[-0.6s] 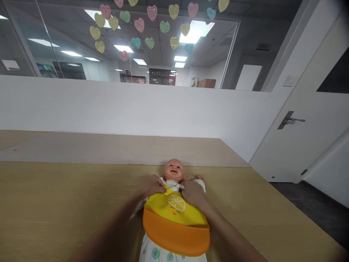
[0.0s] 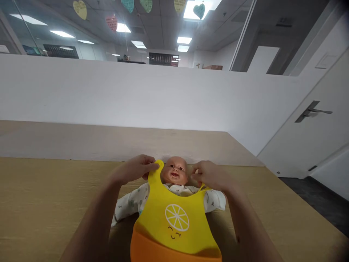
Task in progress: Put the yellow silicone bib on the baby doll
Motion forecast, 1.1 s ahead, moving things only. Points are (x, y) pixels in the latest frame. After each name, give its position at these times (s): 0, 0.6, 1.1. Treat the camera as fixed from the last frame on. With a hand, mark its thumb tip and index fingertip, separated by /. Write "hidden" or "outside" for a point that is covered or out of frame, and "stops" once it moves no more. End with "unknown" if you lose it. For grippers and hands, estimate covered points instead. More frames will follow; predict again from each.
yellow and orange silicone bib: (175, 230) (170, 222) (172, 222)
left hand: (160, 171)/(151, 176) (159, 172)/(162, 171) (168, 176)/(170, 172)
right hand: (193, 183)/(192, 186) (192, 160)/(192, 162) (185, 166)/(182, 165)

